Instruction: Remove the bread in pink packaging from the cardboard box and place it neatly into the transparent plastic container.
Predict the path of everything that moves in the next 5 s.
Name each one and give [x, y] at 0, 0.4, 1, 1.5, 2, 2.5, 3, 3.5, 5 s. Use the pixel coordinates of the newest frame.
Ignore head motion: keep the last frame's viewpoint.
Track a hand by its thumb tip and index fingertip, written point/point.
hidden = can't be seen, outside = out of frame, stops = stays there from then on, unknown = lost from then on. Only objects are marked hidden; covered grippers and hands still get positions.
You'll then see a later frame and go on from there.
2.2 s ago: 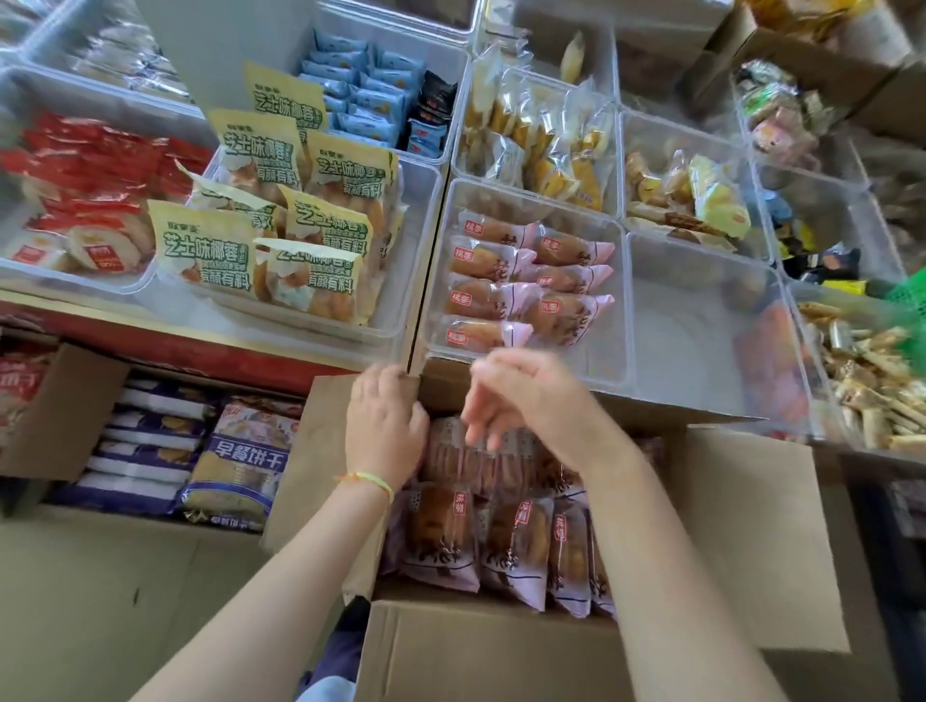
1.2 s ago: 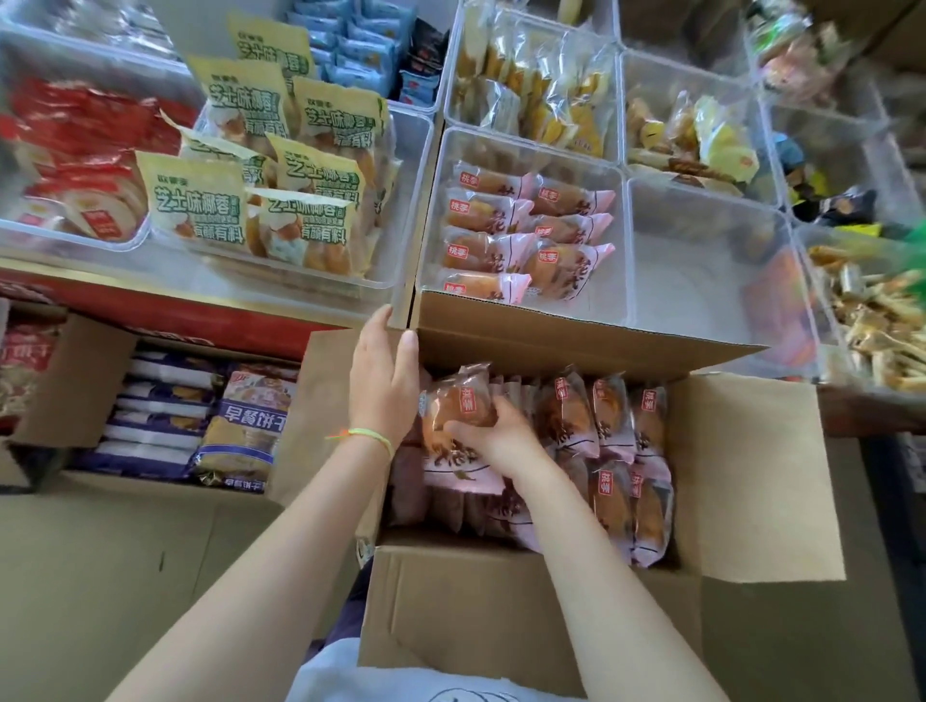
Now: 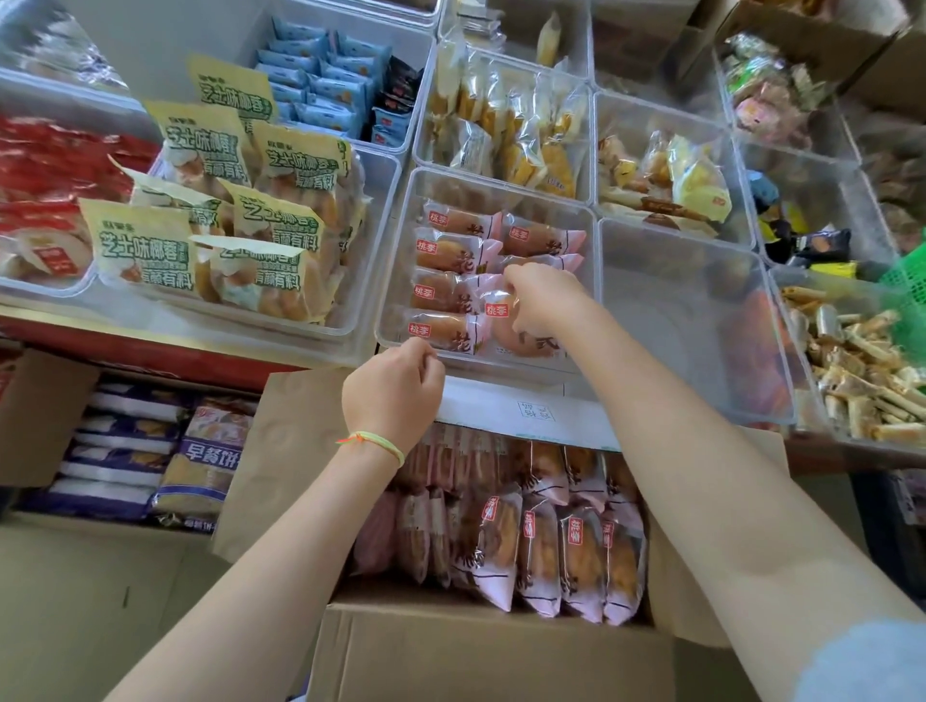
bread in pink wrapper: [518, 321] [522, 338] [520, 340] [527, 337] stops
bread in pink wrapper: [493, 547] [493, 547] [493, 547] [493, 547] [493, 547] [485, 575] [565, 538] [497, 271] [475, 194]
left hand: [421, 356]/[425, 368] [423, 353]/[426, 366] [422, 369]/[422, 384] [434, 384]/[431, 379] [419, 332]/[424, 325] [468, 450]/[470, 435] [534, 524]/[504, 474] [478, 294]/[443, 254] [484, 385]/[500, 399]
right hand: [527, 315]/[509, 292] [539, 346]/[532, 308] [512, 342]/[503, 343] [479, 329]/[474, 319] [517, 422]/[521, 463] [475, 515]/[481, 508] [561, 426]/[553, 419] [528, 280]/[557, 253] [528, 410]/[507, 416]

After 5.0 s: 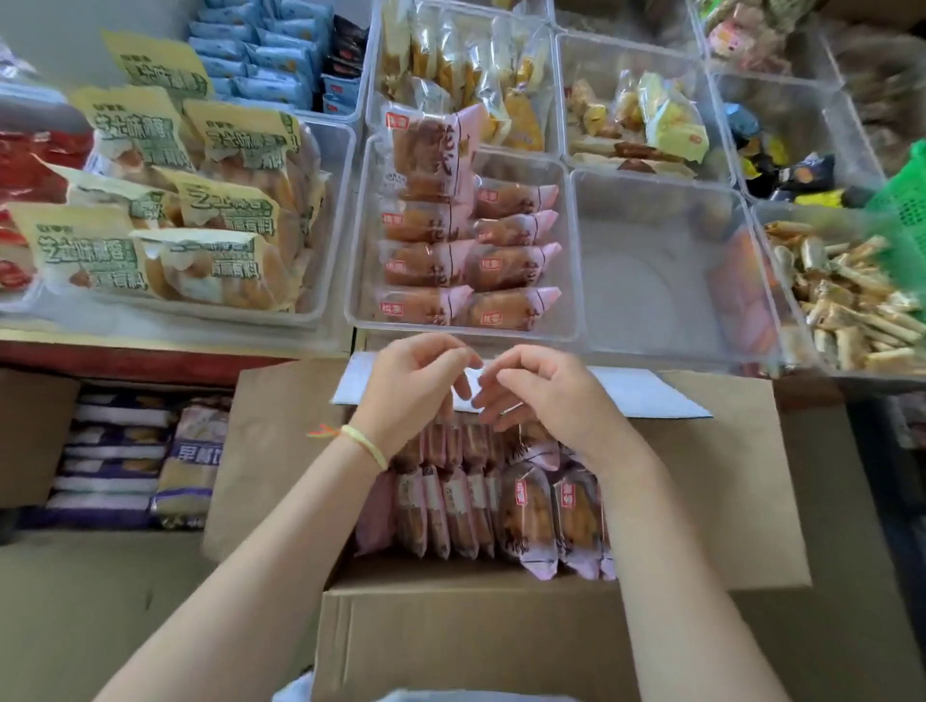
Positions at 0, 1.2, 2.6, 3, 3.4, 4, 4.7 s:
open cardboard box: [489, 489] [489, 489] [489, 489] [489, 489] [489, 489] [498, 477] [493, 471]
bread in pink wrapper: hidden [495, 515] [522, 160] [522, 166] [524, 173] stops
left hand: [459, 357]/[476, 370] [497, 463]/[476, 436] [456, 227]/[460, 183] [455, 232]/[457, 192] [471, 307]/[482, 317] [510, 457]/[486, 477] [492, 530]/[479, 526]
right hand: [506, 378]/[485, 387] [533, 499]/[545, 528] [518, 170]/[545, 158] [525, 184]/[581, 166] [506, 376]/[499, 415] [558, 367]/[552, 312] [522, 534]/[523, 497]

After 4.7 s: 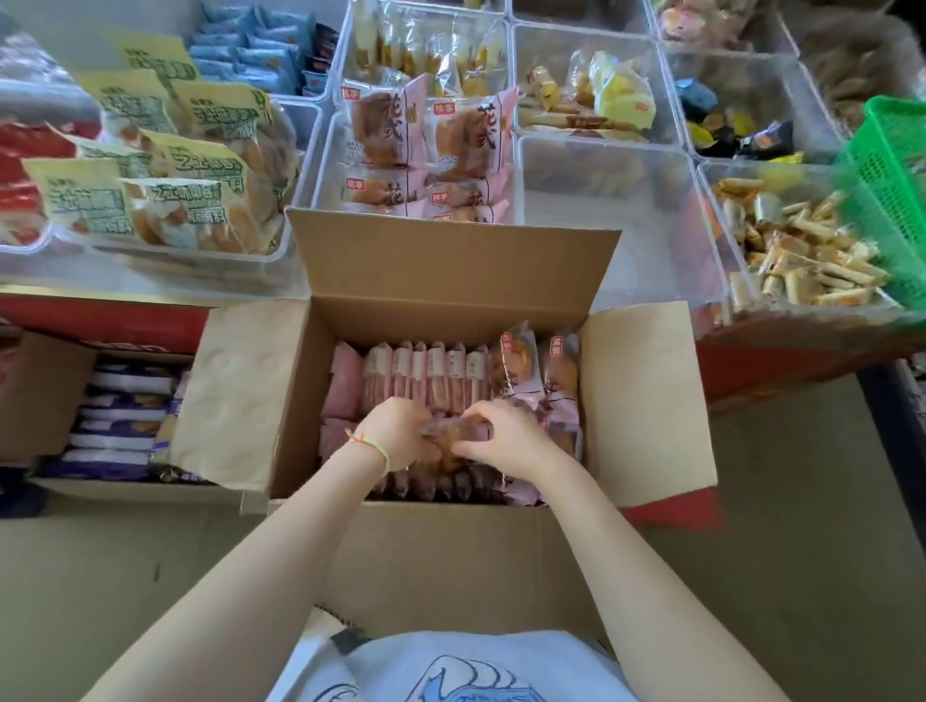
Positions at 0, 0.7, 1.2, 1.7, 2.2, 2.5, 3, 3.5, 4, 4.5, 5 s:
bread in pink wrapper: [456, 439] [421, 224] [380, 148] stops
bread in pink wrapper: [561, 371] [561, 371] [561, 371] [561, 371] [561, 371] [558, 366] [512, 337] [449, 272] [386, 184] [380, 201] [371, 192]
bread in pink wrapper: [521, 485] [521, 485] [521, 485] [521, 485] [521, 485] [521, 485] [521, 485] [521, 485] [521, 485] [521, 485] [521, 454]
left hand: [432, 450]/[421, 447] [387, 220]/[380, 229] [341, 136]/[340, 135] [352, 157]/[366, 166] [453, 361]/[454, 380] [443, 365]/[460, 375] [479, 331]/[455, 304] [406, 211]/[413, 233] [333, 141]/[320, 133] [322, 144]/[323, 132] [475, 359]/[476, 373]
right hand: [452, 444]/[461, 419] [421, 174]/[444, 176] [390, 130]/[414, 141] [417, 165]/[393, 169] [517, 403]/[532, 385] [537, 403]/[544, 375] [562, 329]/[553, 324] [453, 237]/[454, 242] [387, 156]/[400, 153] [419, 150]/[423, 136] [513, 418]/[536, 422]

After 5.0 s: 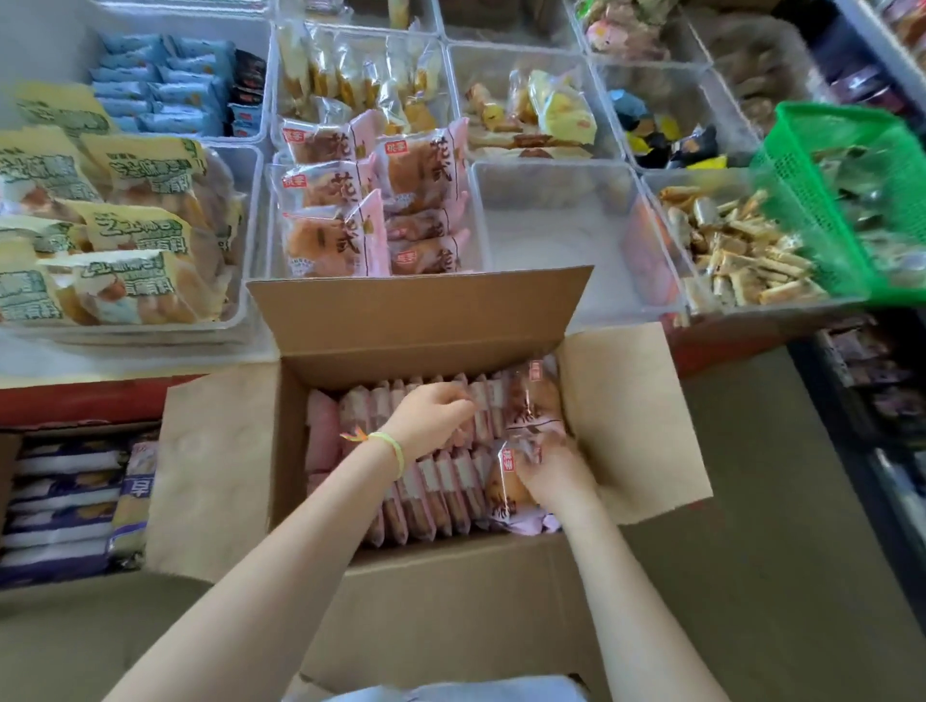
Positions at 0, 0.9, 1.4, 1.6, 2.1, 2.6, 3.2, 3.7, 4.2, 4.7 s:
bread in pink wrapper: [518, 482] [495, 470] [442, 275] [450, 164] [429, 198] stops
bread in pink wrapper: [553, 485] [553, 485] [553, 485] [553, 485] [553, 485] [553, 485] [530, 489] [521, 468] [466, 286] [429, 237]
left hand: [470, 405]/[472, 419] [480, 428]/[465, 416] [427, 285]/[414, 262] [391, 185]/[375, 186] [378, 234]/[378, 248] [443, 282]/[462, 287] [481, 453]/[500, 465] [516, 453]/[502, 432] [420, 234]/[407, 290] [370, 243]/[368, 270]
right hand: [510, 453]/[530, 450] [500, 476]/[510, 441] [452, 304]/[456, 285] [445, 195]/[472, 170] [437, 211]/[468, 190] [525, 259]/[495, 256] [530, 487]/[523, 428] [526, 459]/[505, 407] [469, 272]/[469, 263] [430, 227]/[440, 216]

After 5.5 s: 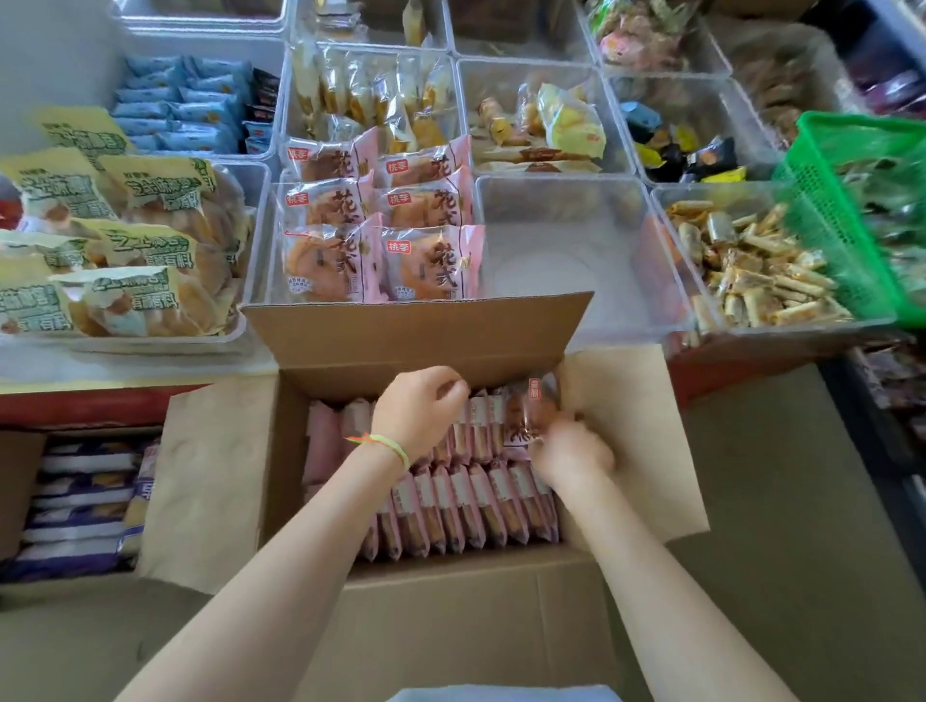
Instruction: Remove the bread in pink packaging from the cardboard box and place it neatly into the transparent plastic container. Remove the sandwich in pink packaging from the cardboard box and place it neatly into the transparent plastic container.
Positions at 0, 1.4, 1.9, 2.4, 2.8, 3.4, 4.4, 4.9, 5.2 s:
bread in pink wrapper: [530, 415] [450, 196] [428, 247] stops
sandwich in pink wrapper: hidden hidden hidden hidden [299, 444] [311, 421] [320, 419] [336, 437] [423, 448]
sandwich in pink wrapper: [354, 438] [354, 438] [354, 438] [354, 438] [354, 438] [360, 429] [360, 426] [413, 427] [458, 428]
left hand: [457, 384]/[461, 398] [367, 352]/[367, 333] [380, 349]/[372, 347] [372, 327]/[363, 321] [282, 429]/[256, 390] [284, 447]/[272, 409] [284, 449]/[270, 410] [278, 439]/[255, 418] [385, 405]/[439, 413]
right hand: [541, 431]/[562, 418] [436, 220]/[488, 204] [451, 273]/[448, 221] [415, 267]/[405, 272] [396, 446]/[388, 453] [292, 401]/[318, 423] [307, 440]/[325, 417] [360, 448]/[366, 408] [453, 464]/[459, 399]

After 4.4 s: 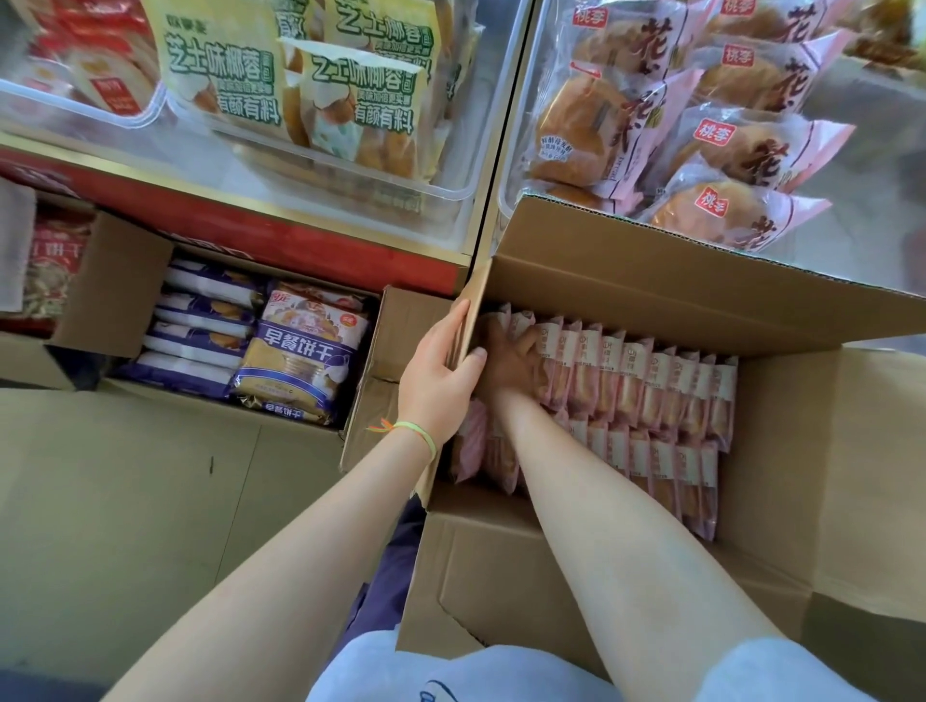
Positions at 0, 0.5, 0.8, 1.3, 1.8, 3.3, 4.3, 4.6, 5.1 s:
sandwich in pink wrapper: [496, 326] [570, 365] [789, 439] outside outside [829, 158] [832, 139] stops
sandwich in pink wrapper: [521, 344] [637, 382] [753, 419] outside outside outside [816, 179] [851, 178] outside
left hand: [478, 353]/[466, 302] [487, 343]/[457, 308] [744, 365]/[767, 390] outside outside outside/[914, 242] [919, 219]/[910, 244] [922, 220]/[918, 243] [754, 367]/[775, 377]
right hand: [470, 343]/[488, 322] [573, 383]/[594, 338] [800, 471]/[825, 384] outside outside [864, 186]/[855, 160] [842, 184]/[870, 164] [890, 189]/[884, 176] [882, 393]/[899, 430]

